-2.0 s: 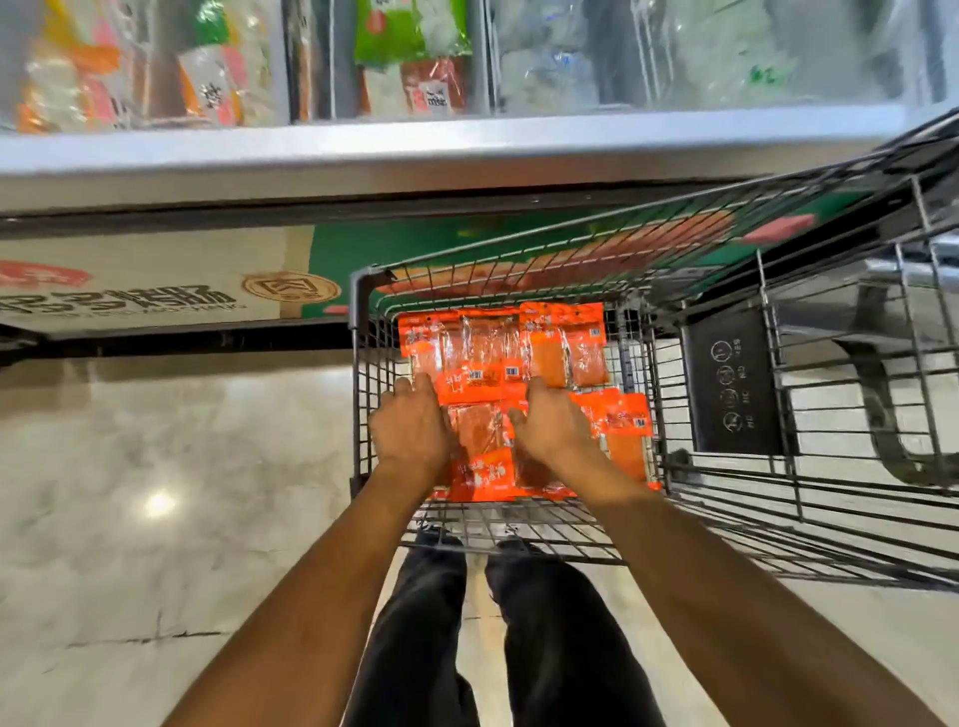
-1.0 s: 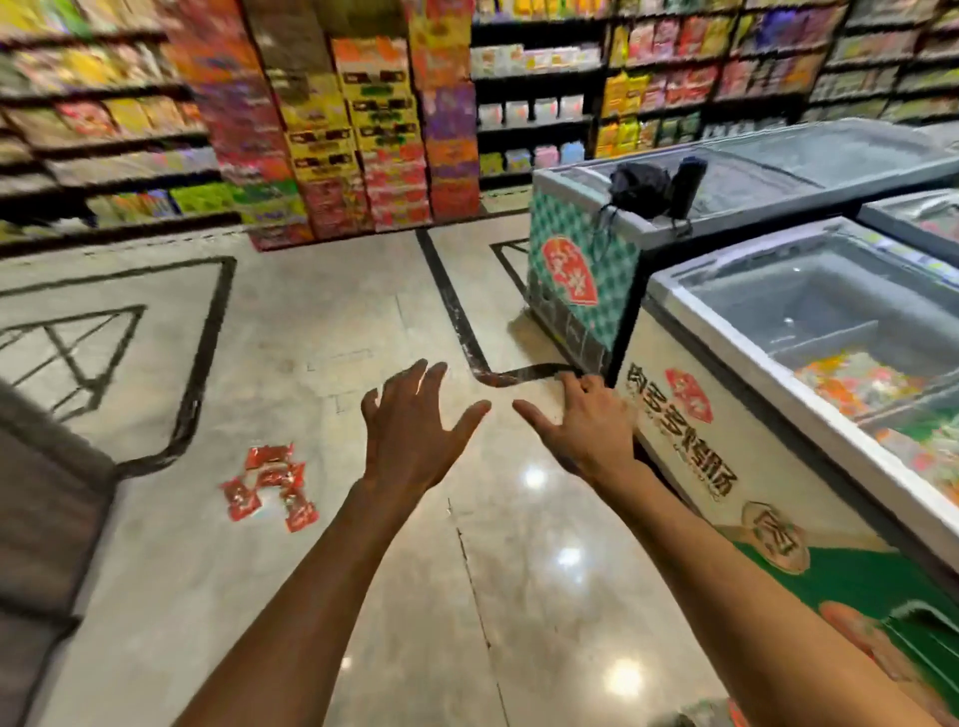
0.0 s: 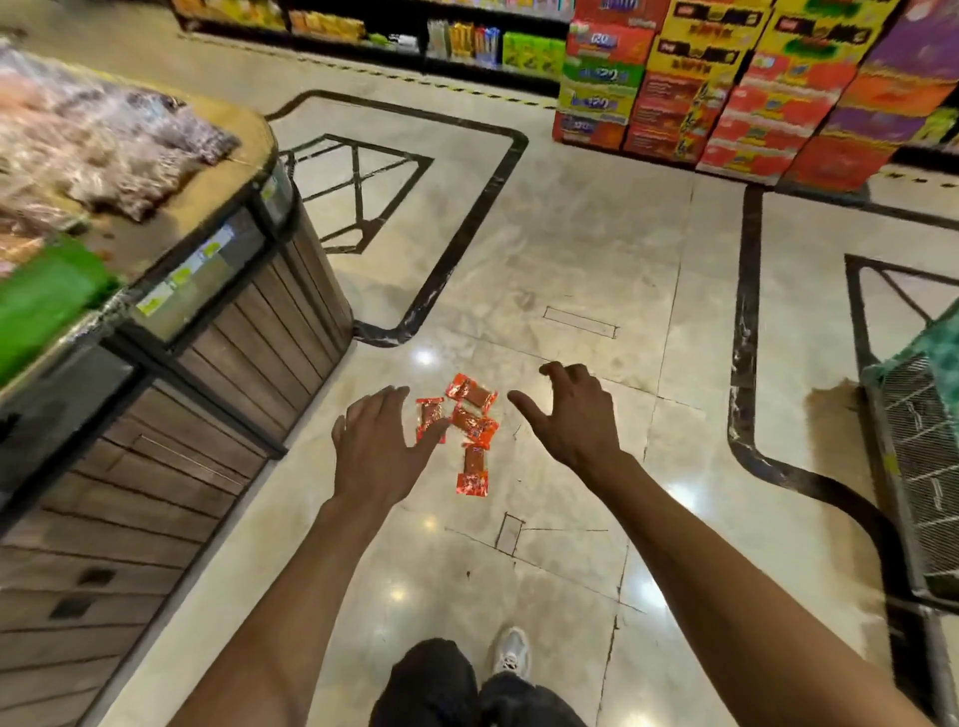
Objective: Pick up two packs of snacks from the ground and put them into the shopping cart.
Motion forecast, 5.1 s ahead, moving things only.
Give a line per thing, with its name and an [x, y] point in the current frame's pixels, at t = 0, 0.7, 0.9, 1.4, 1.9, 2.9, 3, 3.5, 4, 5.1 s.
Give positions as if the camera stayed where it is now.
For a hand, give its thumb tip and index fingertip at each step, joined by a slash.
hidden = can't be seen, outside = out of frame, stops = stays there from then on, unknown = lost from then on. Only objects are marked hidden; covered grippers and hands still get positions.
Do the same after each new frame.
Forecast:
orange snack pack: [430, 418] [430, 418] [430, 418] [430, 418] [434, 421] [444, 331] [444, 296] [475, 142] [566, 172] outside
orange snack pack: [470, 393] [470, 393] [470, 393] [470, 393] [467, 394] [488, 316] [498, 280] [566, 143] [677, 209] outside
left hand: [443, 417]/[402, 391] [409, 300]/[385, 297] [425, 308]/[405, 307] [435, 398]/[422, 394] [440, 423]/[421, 415] [442, 323]/[430, 325] [444, 285]/[432, 289] [491, 122]/[470, 122] [593, 154]/[578, 140] outside
right hand: [513, 392]/[544, 375] [478, 295]/[492, 288] [467, 306]/[477, 300] [465, 374]/[471, 364] [465, 395]/[473, 381] [479, 309]/[494, 301] [485, 273]/[501, 266] [553, 132]/[582, 131] [662, 185]/[697, 198] outside

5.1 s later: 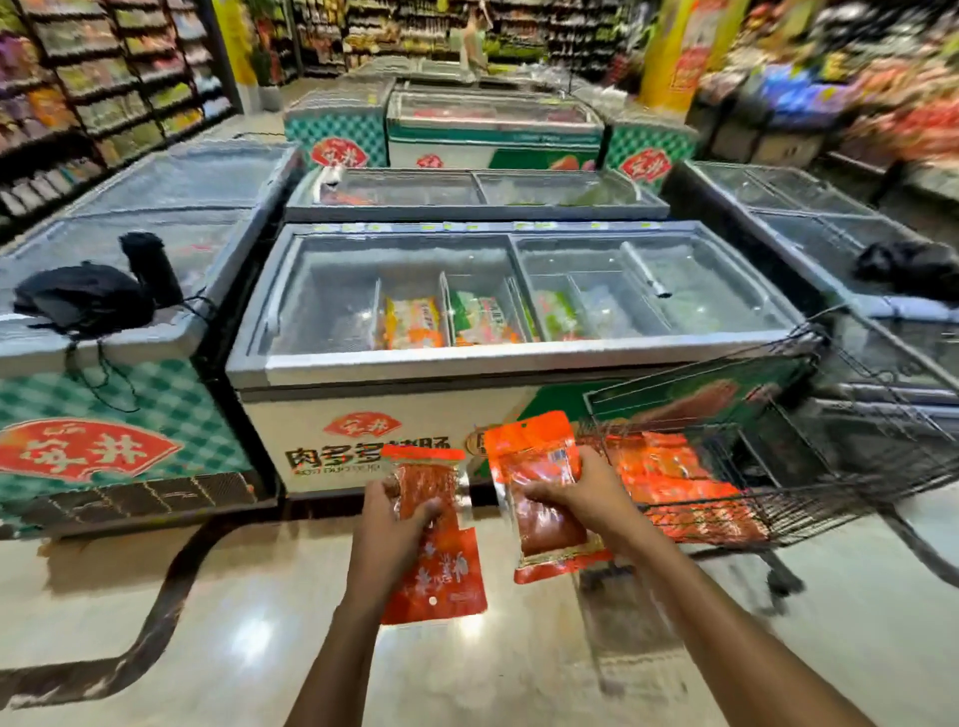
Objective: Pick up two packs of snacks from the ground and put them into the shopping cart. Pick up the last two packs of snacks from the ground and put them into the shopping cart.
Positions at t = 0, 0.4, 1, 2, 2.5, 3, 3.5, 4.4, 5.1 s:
orange snack pack: [430, 532] [624, 452] [743, 410] [687, 450] [686, 453] [686, 454] [686, 454] hidden hidden
orange snack pack: [545, 496] [717, 444] [814, 406] [712, 436] [708, 441] [711, 440] [711, 440] hidden hidden
left hand: [450, 493]/[419, 482] [637, 425]/[610, 418] [746, 393]/[725, 388] [688, 445]/[668, 446] [689, 453]/[667, 451] [669, 460]/[657, 448] [717, 387]/[694, 389] [674, 420]/[603, 430] outside
right hand: [530, 488]/[551, 469] [700, 437]/[718, 420] [790, 409]/[792, 406] [704, 449]/[708, 447] [701, 453]/[711, 454] [725, 458]/[714, 448] [755, 390]/[759, 390] [667, 393]/[642, 370] outside

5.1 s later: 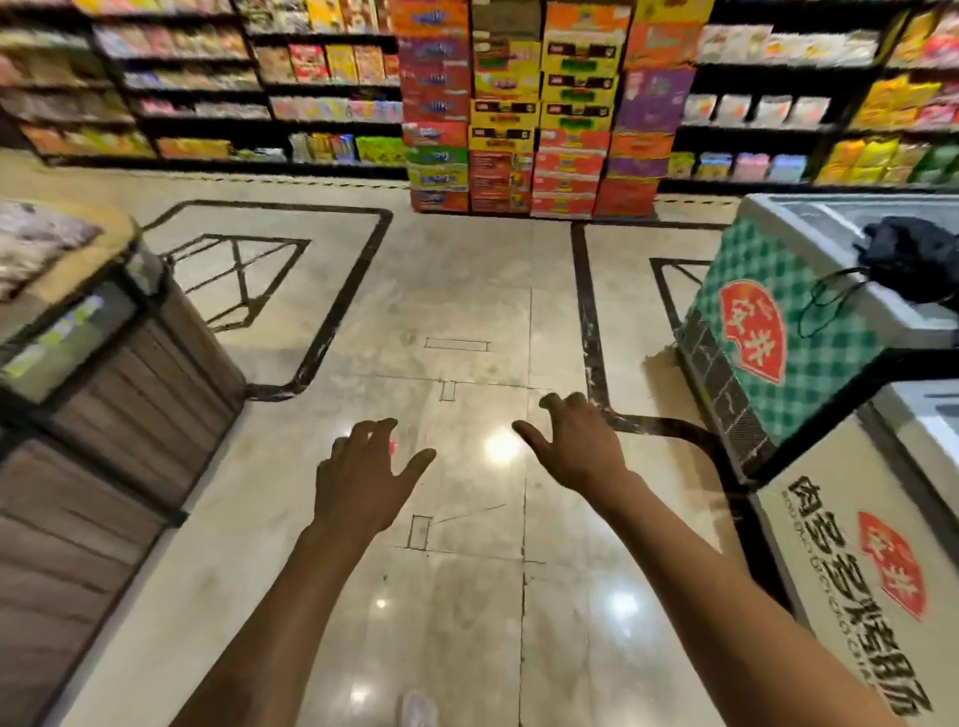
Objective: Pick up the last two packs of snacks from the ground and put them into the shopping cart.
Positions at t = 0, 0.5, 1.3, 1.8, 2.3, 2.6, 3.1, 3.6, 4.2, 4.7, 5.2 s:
orange snack pack: [372, 450] [372, 450] [372, 450] [372, 450] [371, 453] [383, 452] [388, 436] [357, 317] [357, 237] [470, 267] [739, 467]
orange snack pack: [380, 490] [380, 490] [380, 490] [380, 490] [385, 488] [378, 490] [352, 457] [306, 330] [285, 234] [381, 240] [632, 382]
left hand: [430, 449]/[395, 421] [310, 369]/[284, 363] [339, 391]/[326, 397] [376, 469]/[362, 469] [386, 477]/[362, 472] [375, 476]/[360, 478] [351, 443]/[339, 445] [314, 310]/[298, 315] [298, 218]/[282, 211] [405, 224]/[395, 228] [669, 370]/[652, 357]
right hand: [515, 424]/[544, 408] [379, 351]/[400, 338] [347, 378]/[360, 382] [365, 444]/[371, 435] [366, 454]/[372, 437] [373, 451]/[379, 440] [376, 428]/[384, 420] [345, 308]/[356, 302] [339, 214]/[362, 215] [462, 244]/[491, 245] [737, 435]/[770, 438]

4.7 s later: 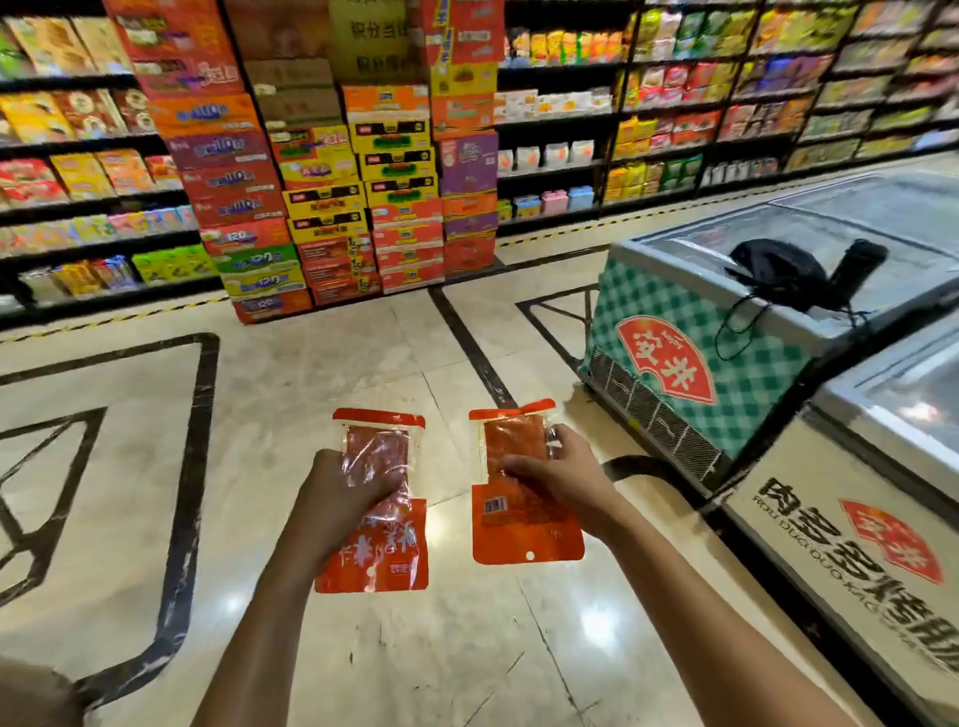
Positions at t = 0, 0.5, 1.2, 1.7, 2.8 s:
orange snack pack: [523, 483] outside outside hidden outside
orange snack pack: [376, 501] [885, 599] outside outside outside
left hand: [425, 475]/[387, 468] [947, 589]/[861, 550] outside outside outside
right hand: [516, 465]/[538, 439] outside outside outside outside

